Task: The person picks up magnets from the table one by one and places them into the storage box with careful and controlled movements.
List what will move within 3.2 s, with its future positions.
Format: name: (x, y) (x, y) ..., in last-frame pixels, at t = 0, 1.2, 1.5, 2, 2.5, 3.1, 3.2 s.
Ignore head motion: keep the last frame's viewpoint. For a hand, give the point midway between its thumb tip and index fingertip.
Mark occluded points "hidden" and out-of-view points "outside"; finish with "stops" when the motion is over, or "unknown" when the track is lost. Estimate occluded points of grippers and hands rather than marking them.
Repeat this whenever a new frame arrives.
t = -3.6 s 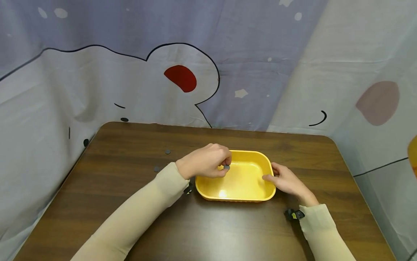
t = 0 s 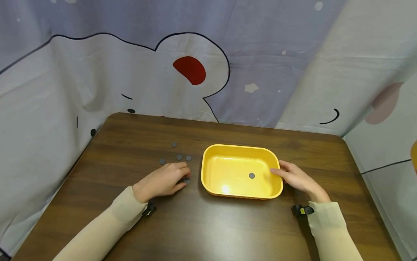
small gray disc magnet: (186, 181) (191, 168) (204, 163) (229, 155) (250, 166) (252, 171) (252, 171)
left hand: (186, 181) (189, 168) (202, 162) (226, 155) (247, 166) (252, 170) (252, 170)

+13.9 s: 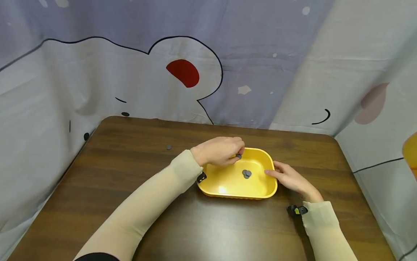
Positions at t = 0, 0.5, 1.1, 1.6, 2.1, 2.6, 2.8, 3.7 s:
small gray disc magnet: (238, 156) (249, 169) (246, 173) stops
left hand: (237, 155) (246, 168) (245, 166) (232, 156) (201, 155) (182, 165) (175, 168) (168, 171)

